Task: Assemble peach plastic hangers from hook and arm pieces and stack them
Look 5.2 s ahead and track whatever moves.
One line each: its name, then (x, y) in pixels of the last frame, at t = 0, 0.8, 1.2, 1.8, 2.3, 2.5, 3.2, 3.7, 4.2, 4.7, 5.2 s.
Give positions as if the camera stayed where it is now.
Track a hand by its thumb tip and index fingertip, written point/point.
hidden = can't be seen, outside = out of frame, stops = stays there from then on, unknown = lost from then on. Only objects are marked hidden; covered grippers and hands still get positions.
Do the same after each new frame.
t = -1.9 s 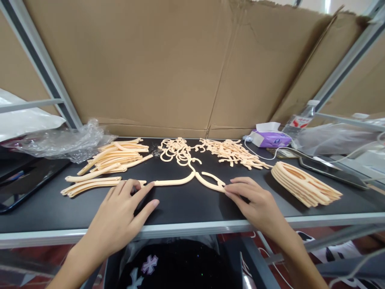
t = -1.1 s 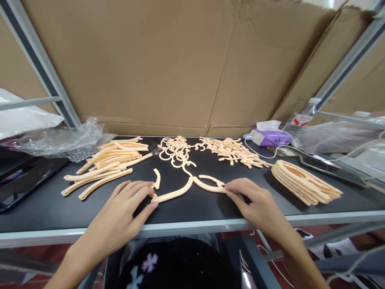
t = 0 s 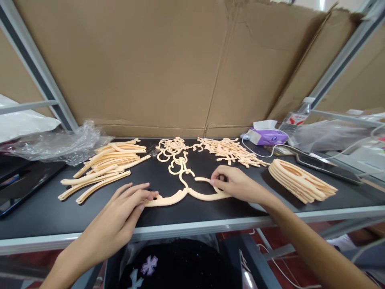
peach folding hanger: (187, 190) (172, 197) (176, 180) (175, 180) (176, 177) (180, 174) (181, 174) (181, 174) (179, 174) stops
small peach hanger clip: (206, 180) (232, 197) (229, 189) (224, 190) hidden hidden hidden (225, 189) (224, 191) (224, 189) (237, 159)
left hand: (144, 208)/(155, 200) (222, 223)/(216, 208) (219, 190)/(212, 192) (217, 190)/(210, 194) (216, 191)/(211, 194) (214, 190)/(212, 194) (214, 192)/(213, 196) (217, 193)/(214, 197) (217, 192)/(216, 198) (218, 192)/(217, 197) (219, 194)/(215, 199)
right hand: (212, 180)/(213, 183) (236, 204)/(226, 190) (237, 193)/(232, 187) (223, 186)/(228, 193) (225, 186)/(231, 192) (226, 187)/(230, 191) (226, 189)/(232, 196) (222, 189)/(225, 192) (233, 195)/(228, 191) (237, 188)/(225, 186) (242, 166)/(237, 169)

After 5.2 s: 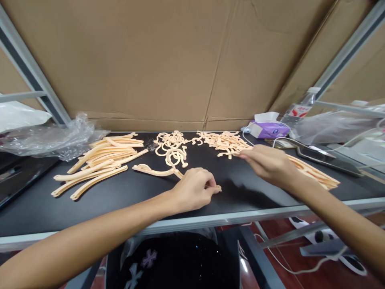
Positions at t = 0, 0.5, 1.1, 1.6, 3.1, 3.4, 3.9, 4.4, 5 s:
peach folding hanger: (176, 171) (179, 172) (178, 172) (177, 172) (194, 178) (193, 192) (183, 212) (186, 203) (239, 183)
small peach hanger clip: (238, 153) (230, 193) (230, 193) (220, 189) (209, 178) (206, 182) (196, 190) hidden hidden
left hand: (219, 188)/(214, 194) (217, 188)/(216, 194) (214, 189)/(214, 194) (212, 189)/(212, 195) (171, 182)/(171, 163) (167, 190)/(167, 186) (185, 220)/(183, 192) (174, 208)/(193, 184) (173, 200)/(182, 190)
right hand: (244, 160)/(238, 164) (224, 189)/(239, 200) (221, 188)/(240, 198) (224, 186)/(240, 196) (216, 183)/(210, 181) (215, 185)/(207, 185) (202, 208)/(192, 203) (200, 214)/(189, 181) (244, 196)/(247, 184)

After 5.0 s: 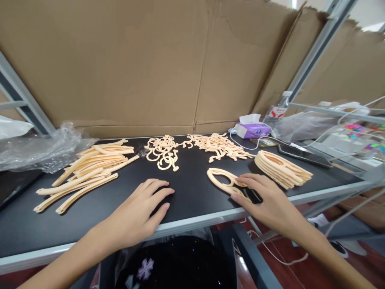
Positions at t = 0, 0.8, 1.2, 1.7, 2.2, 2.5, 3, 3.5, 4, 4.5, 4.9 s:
peach folding hanger: (226, 182) (246, 172) (247, 171) (242, 176) stops
peach hanger hook: hidden hidden hidden hidden (166, 170) (163, 172) (170, 162) (156, 156) (137, 139) (143, 150) (151, 164)
peach hanger arm: (86, 189) (86, 189) (86, 189) (86, 189) (86, 189) (87, 190) (88, 190) (149, 178) (140, 180) (166, 175) (168, 172)
left hand: (166, 204)/(174, 194) (166, 204)/(174, 193) (167, 205)/(175, 195) (165, 169)/(166, 166) (157, 168)/(161, 172) (138, 157)/(143, 156) (116, 179)/(121, 178) (164, 164)/(160, 170) (144, 147)/(145, 152) (147, 154)/(148, 161) (149, 166)/(150, 170)
right hand: (233, 194)/(235, 182) (248, 190)/(239, 180) (241, 182)/(238, 172) (182, 147)/(179, 151) (170, 163)/(165, 166) (170, 174)/(168, 173) (167, 164)/(168, 166) (163, 161)/(160, 163) (155, 176)/(146, 167) (160, 177)/(166, 177) (165, 172)/(166, 175)

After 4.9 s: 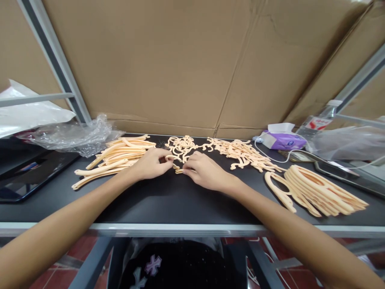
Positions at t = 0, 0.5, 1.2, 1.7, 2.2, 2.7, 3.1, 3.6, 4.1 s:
peach hanger hook: (171, 161) (172, 164) (168, 156) (170, 167) (178, 164) (179, 159) (179, 158) (179, 157) (176, 159)
peach hanger arm: (188, 172) (188, 171) (188, 163) (188, 165) (189, 169) (190, 169) (189, 172) (189, 174) (194, 175)
left hand: (170, 162)/(169, 167) (172, 165)/(177, 167) (176, 160)/(175, 158) (176, 165)/(176, 166) (178, 170)/(178, 170) stops
right hand: (184, 171)/(184, 174) (184, 170)/(185, 173) (188, 163)/(187, 166) (188, 165)/(187, 168) (189, 168)/(189, 172) (188, 167)/(190, 167) (185, 171)/(189, 170) (179, 172)/(191, 173) (186, 181)/(196, 178)

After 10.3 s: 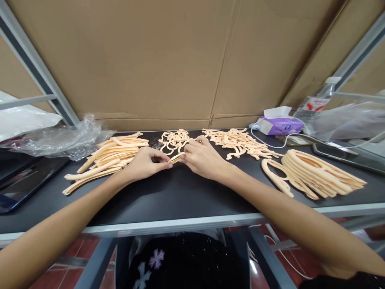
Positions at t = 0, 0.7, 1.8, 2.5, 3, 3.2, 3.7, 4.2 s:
peach hanger hook: (173, 160) (157, 130) (146, 138) (163, 135) (165, 152) (166, 154) (171, 152) (165, 148)
peach hanger arm: (181, 156) (173, 155) (138, 149) (154, 150) hidden hidden hidden hidden
peach hanger arm: hidden hidden hidden (164, 167) (179, 179) (180, 179) (182, 175) (186, 156)
left hand: (173, 165)/(170, 165) (165, 151)/(171, 154) (151, 149)/(142, 154) (165, 151)/(160, 157) (166, 155)/(168, 157) (168, 158)/(170, 158) (172, 157)/(173, 155) (170, 154)/(170, 154)
right hand: (181, 158)/(184, 159) (175, 157)/(172, 160) (173, 164)/(173, 158) (173, 165)/(171, 161) (183, 163)/(181, 166) (172, 177)/(171, 174) (180, 180)/(177, 176) (187, 159)/(189, 161)

